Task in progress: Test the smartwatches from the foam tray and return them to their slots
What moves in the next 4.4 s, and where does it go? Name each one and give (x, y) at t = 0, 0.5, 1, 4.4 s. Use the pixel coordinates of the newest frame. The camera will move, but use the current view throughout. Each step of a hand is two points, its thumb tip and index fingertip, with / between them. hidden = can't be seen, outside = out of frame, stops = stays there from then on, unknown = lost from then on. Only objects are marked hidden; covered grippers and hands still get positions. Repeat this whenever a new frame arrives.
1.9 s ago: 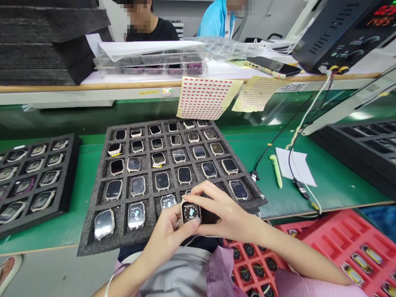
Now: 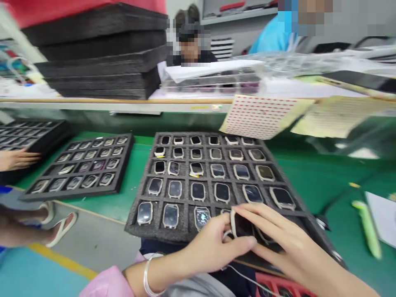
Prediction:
silver smartwatch: (145, 213) (145, 213) (145, 213) (135, 198)
silver smartwatch: (171, 216) (171, 216) (171, 216) (166, 206)
silver smartwatch: (243, 224) (240, 230) (247, 233) hidden
left hand: (259, 242)/(255, 227) (251, 237)/(252, 233) (253, 241)/(255, 236) (138, 195)/(147, 186)
right hand: (246, 234)/(233, 213) (238, 240)/(229, 218) (239, 247)/(231, 221) (152, 205)/(161, 208)

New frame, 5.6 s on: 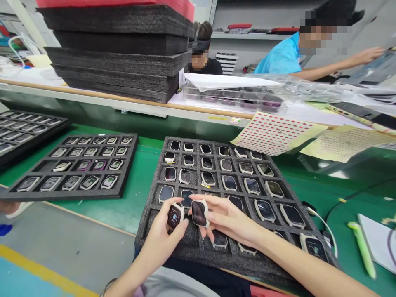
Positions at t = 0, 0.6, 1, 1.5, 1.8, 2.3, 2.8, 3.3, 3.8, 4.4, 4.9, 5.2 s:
silver smartwatch: (175, 216) (175, 219) (175, 221) (173, 219) (173, 219) (173, 218) (174, 213) (175, 218) (173, 219) (158, 218) (154, 221) (164, 225)
silver smartwatch: (199, 213) (198, 218) (200, 220) (200, 221) (201, 220) (201, 220) (199, 216) (202, 219) (200, 220) (182, 229) stops
silver smartwatch: (247, 247) (247, 247) (247, 247) (247, 247) (247, 247) (247, 247) (247, 247) (247, 247) (247, 247) (247, 247) (244, 239) (247, 246)
left hand: (186, 217)/(183, 200) (184, 222)/(183, 204) (184, 222)/(183, 205) (184, 221)/(181, 202) (183, 221)/(181, 203) (183, 220)/(180, 202) (183, 220)/(180, 197) (176, 220)/(179, 200) (173, 220)/(175, 202) (163, 216)/(165, 202) (162, 231)/(158, 200) (173, 235)/(166, 203)
right hand: (206, 213)/(189, 196) (202, 221)/(188, 203) (203, 222)/(189, 206) (203, 223)/(189, 207) (204, 222)/(190, 204) (205, 223)/(191, 206) (205, 216)/(191, 199) (204, 219)/(191, 196) (199, 233)/(190, 200) (195, 241)/(184, 209) (253, 240)/(242, 228) (239, 240)/(236, 225)

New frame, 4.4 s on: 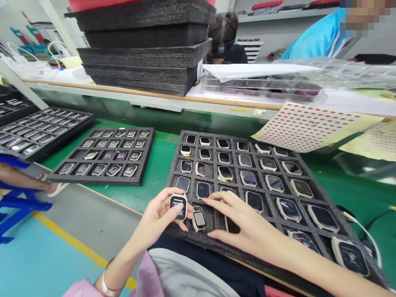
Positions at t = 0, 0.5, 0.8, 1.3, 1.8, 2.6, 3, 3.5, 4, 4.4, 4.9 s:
silver smartwatch: (178, 206) (173, 209) (183, 214) (188, 211) (196, 214) (204, 224) (205, 226) (205, 227) (203, 228) (209, 216) (217, 227)
silver smartwatch: (231, 225) (266, 236) (264, 241) (270, 225) (267, 230) (259, 236) (260, 240) (261, 240) (263, 241) (257, 231) (252, 232)
left hand: (183, 204)/(184, 192) (181, 219)/(176, 191) (192, 223)/(184, 194) (199, 226)/(191, 190) (211, 217)/(201, 199) (216, 227)/(212, 212) (215, 230)/(214, 214) (214, 231)/(214, 215) (216, 229)/(210, 212) (221, 223)/(213, 198) (215, 227)/(221, 209)
right hand: (213, 232)/(202, 201) (276, 239)/(264, 226) (260, 237)/(257, 222) (281, 230)/(264, 203) (278, 235)/(254, 206) (269, 240)/(246, 210) (268, 246)/(247, 215) (268, 244)/(247, 213) (271, 246)/(250, 216) (266, 233)/(246, 207) (255, 233)/(242, 202)

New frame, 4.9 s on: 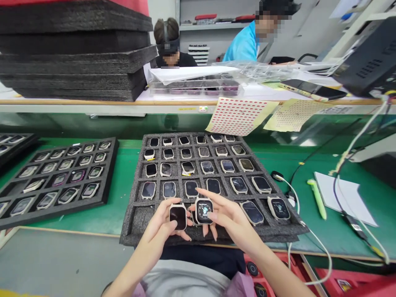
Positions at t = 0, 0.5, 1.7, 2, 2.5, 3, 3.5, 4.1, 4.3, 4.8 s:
silver smartwatch: (204, 211) (202, 213) (203, 219) (204, 219) (204, 219) (205, 219) (204, 212) (205, 214) (206, 215) (220, 214)
left hand: (176, 218)/(180, 200) (189, 225)/(181, 205) (191, 223)/(187, 211) (190, 223)/(186, 210) (189, 222)/(185, 209) (187, 221)/(183, 208) (186, 219)/(182, 198) (179, 218)/(184, 200) (180, 218)/(185, 201) (174, 218)/(177, 200)
right hand: (206, 211)/(197, 187) (207, 215)/(197, 188) (208, 222)/(194, 203) (208, 222)/(194, 203) (209, 222)/(195, 202) (211, 222)/(196, 202) (210, 214)/(198, 191) (207, 211)/(199, 190) (206, 212)/(197, 192) (221, 226)/(211, 197)

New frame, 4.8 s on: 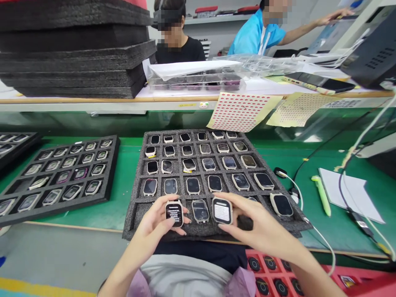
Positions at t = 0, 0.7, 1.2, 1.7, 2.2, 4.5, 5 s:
silver smartwatch: (174, 214) (168, 214) (145, 218) hidden hidden hidden hidden
silver smartwatch: (200, 210) (200, 210) (200, 210) (209, 217) (220, 224) hidden hidden
silver smartwatch: (222, 210) (231, 220) stops
silver smartwatch: (251, 201) (249, 208) (286, 210) (333, 195) (350, 219) hidden hidden
left hand: (176, 213)/(179, 196) (173, 212)/(173, 197) (155, 222)/(148, 198) unknown
right hand: (223, 222)/(213, 194) (246, 205)/(245, 195) (276, 201)/(272, 195) (334, 199)/(313, 177) (354, 224)/(326, 194) unknown

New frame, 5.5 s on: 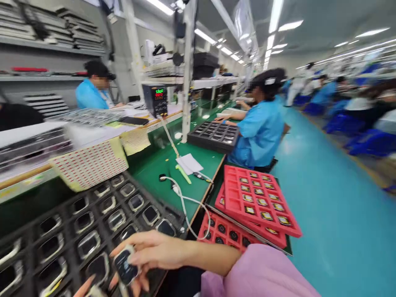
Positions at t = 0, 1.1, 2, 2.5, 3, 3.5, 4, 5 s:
silver smartwatch: (96, 293) outside outside outside stops
silver smartwatch: (126, 265) (126, 250) (134, 255) stops
silver smartwatch: (166, 229) (166, 229) (156, 224) (142, 216) (124, 206) (74, 218) (79, 225) (76, 233)
left hand: (121, 260)/(110, 247) outside/(78, 272) outside/(67, 285) outside outside outside outside outside
right hand: (131, 270)/(108, 258) (119, 277)/(108, 237) (147, 235)/(151, 224) unknown

